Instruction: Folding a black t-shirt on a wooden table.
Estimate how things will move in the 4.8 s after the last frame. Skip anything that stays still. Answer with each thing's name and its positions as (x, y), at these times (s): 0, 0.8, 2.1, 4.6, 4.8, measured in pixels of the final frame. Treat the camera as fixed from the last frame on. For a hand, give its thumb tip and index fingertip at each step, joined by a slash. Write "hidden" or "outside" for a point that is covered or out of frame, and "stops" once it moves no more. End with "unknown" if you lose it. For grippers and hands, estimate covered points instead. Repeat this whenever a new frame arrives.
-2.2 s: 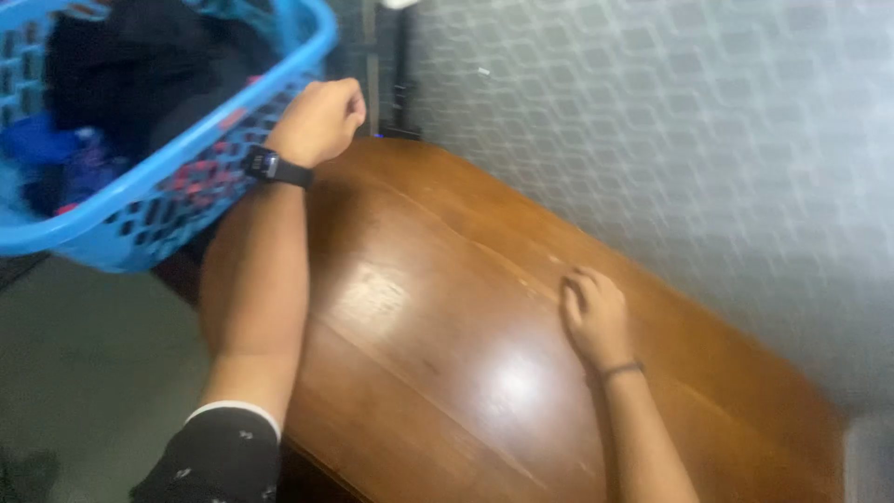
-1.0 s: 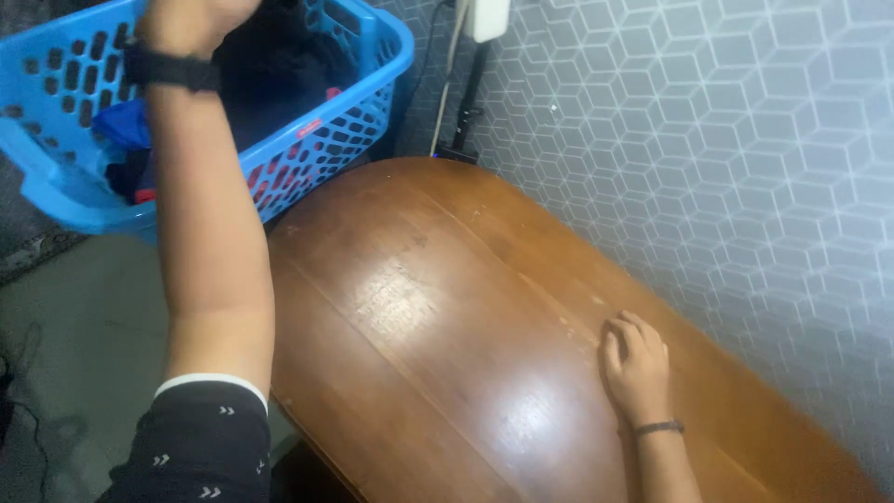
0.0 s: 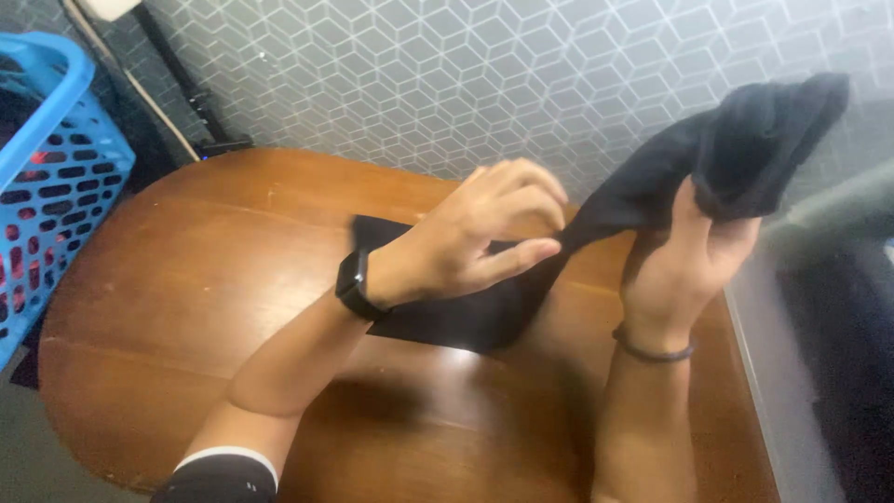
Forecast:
black t-shirt with round print: (608, 217) (481, 201) (441, 211) (511, 296) (491, 255)
left hand: (552, 254)/(550, 232) (429, 135)/(451, 119) (374, 119)/(382, 118) (257, 105)/(261, 97) (258, 80)/(253, 71)
right hand: (687, 181)/(707, 159) (495, 242)/(488, 202) (554, 221)/(547, 200) (881, 267)/outside (775, 231)/(766, 204)

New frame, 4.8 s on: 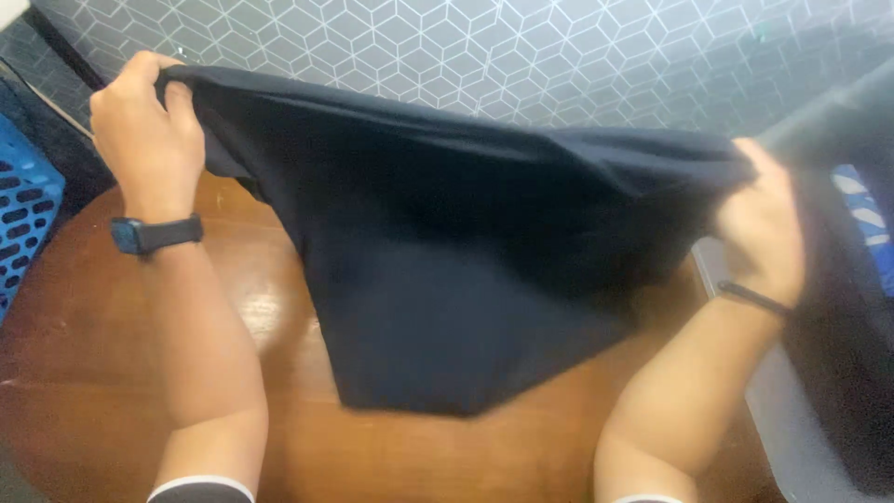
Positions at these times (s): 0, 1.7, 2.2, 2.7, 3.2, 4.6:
black t-shirt with round print: (454, 238) (447, 159) (424, 357) (424, 357) (417, 347) (423, 349)
left hand: (179, 81)/(172, 72) (75, 170)/(88, 179) (164, 485)/(168, 435) (271, 222)/(262, 218) (290, 193)/(289, 192) (326, 190)/(329, 189)
right hand: (720, 179)/(709, 154) (875, 226)/(800, 238) (746, 492)/(697, 439) (607, 250)/(619, 242) (601, 179)/(608, 172) (589, 180)/(611, 174)

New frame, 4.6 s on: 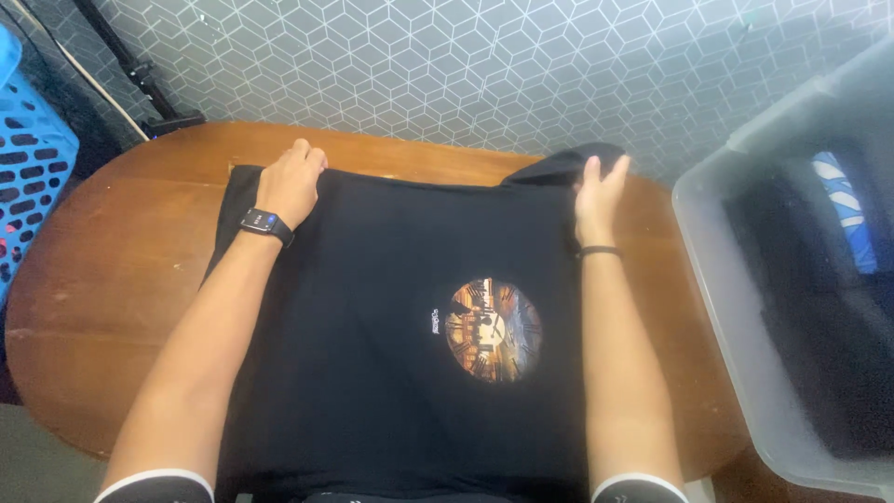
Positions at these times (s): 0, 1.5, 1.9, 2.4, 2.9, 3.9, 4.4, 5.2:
black t-shirt with round print: (416, 333) (422, 335) (408, 335) (418, 326) (418, 315) (411, 303) stops
left hand: (316, 168)/(320, 167) (376, 203)/(362, 168) (414, 200)/(405, 169) (320, 189)/(303, 164) (313, 171)/(294, 140) (328, 181)/(320, 150) (288, 156)/(267, 135) (254, 140)/(264, 127)
right hand: (589, 163)/(612, 157) (646, 283)/(669, 285) (524, 206)/(529, 195) (545, 200)/(558, 189) (553, 189)/(564, 168) (520, 198)/(532, 171) (565, 178)/(578, 160) (584, 141)/(594, 133)

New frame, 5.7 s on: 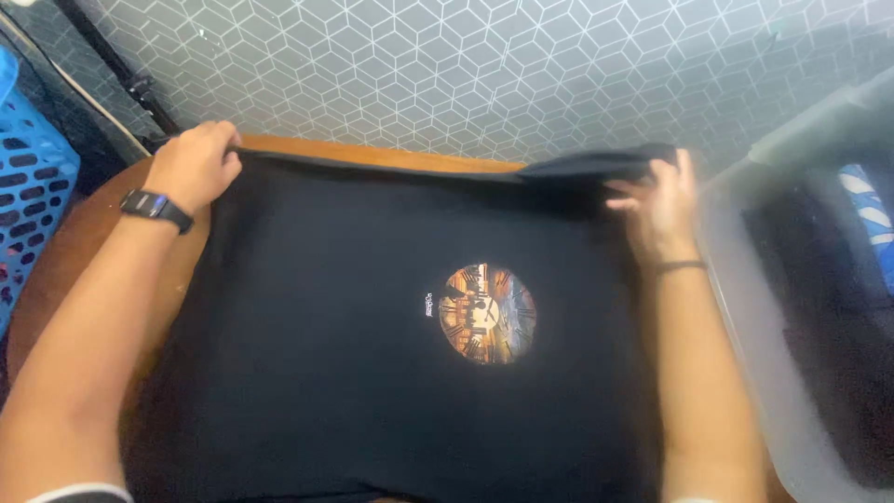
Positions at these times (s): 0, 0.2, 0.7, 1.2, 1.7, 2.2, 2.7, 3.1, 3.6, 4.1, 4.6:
black t-shirt with round print: (412, 324) (409, 346) (402, 388) (410, 394) (410, 394) (414, 389) (416, 371) (432, 288) (431, 269) (433, 262) (438, 268)
left hand: (232, 156)/(231, 147) (208, 202)/(209, 193) (180, 310)/(185, 299) (262, 302)/(262, 272) (424, 280)/(435, 275) (345, 253)/(329, 253) (261, 213)/(241, 222) (263, 142)/(239, 159) (244, 156)/(225, 153) (237, 139)/(219, 132) (441, 190)/(444, 166)
right hand: (655, 163)/(658, 146) (682, 207)/(674, 186) (699, 351)/(675, 321) (627, 383)/(652, 374) (610, 280)/(618, 265) (636, 291)/(636, 280) (641, 274)/(642, 260) (632, 200)/(638, 188) (570, 191)/(575, 179) (474, 217)/(485, 177) (466, 195)/(472, 169)

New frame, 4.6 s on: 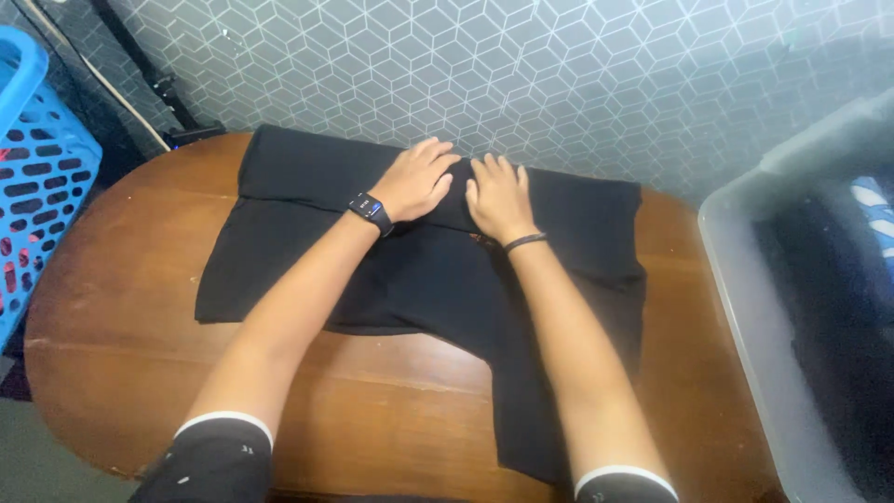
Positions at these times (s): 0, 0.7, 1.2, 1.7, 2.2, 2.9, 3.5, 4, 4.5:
black t-shirt with round print: (440, 256) (440, 256) (440, 256) (440, 256) (440, 256) (431, 245) stops
left hand: (446, 180)/(449, 157) (354, 176)/(348, 142) (313, 164)/(301, 133) (458, 178)/(453, 165) (451, 180)/(455, 155) (443, 176)/(447, 156) (554, 258)/(570, 227) (554, 237)/(579, 207) (574, 250)/(583, 217)
right hand: (469, 185)/(476, 161) (461, 193)/(476, 162) (459, 193)/(475, 161) (459, 190)/(475, 157) (542, 190)/(548, 176) (576, 242)/(590, 216) (584, 276)/(606, 243) (598, 240)/(599, 211) (615, 239)/(589, 216)

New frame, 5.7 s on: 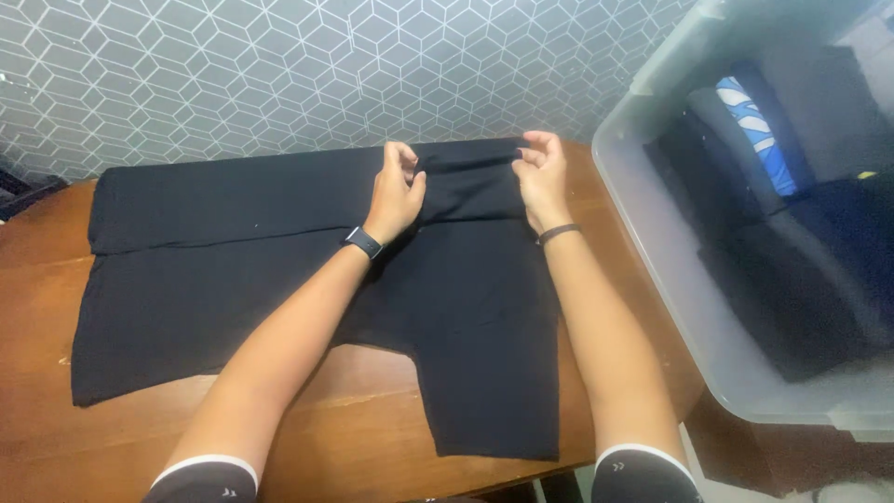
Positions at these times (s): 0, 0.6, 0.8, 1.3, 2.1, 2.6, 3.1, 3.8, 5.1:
left hand: (422, 172)/(414, 153) (436, 189)/(440, 174) (438, 192)/(438, 172) (426, 188)/(437, 172) (449, 206)/(440, 169) (445, 207)/(428, 166) (215, 213)/(210, 181) (161, 229)/(145, 194) (93, 396)/(121, 367)
right hand: (513, 163)/(525, 136) (506, 159)/(520, 147) (514, 170)/(500, 158) (492, 180)/(500, 150) (467, 185)/(480, 147) (463, 201)/(471, 164) (464, 200)/(471, 164) (468, 204)/(474, 172) (542, 401)/(566, 398)

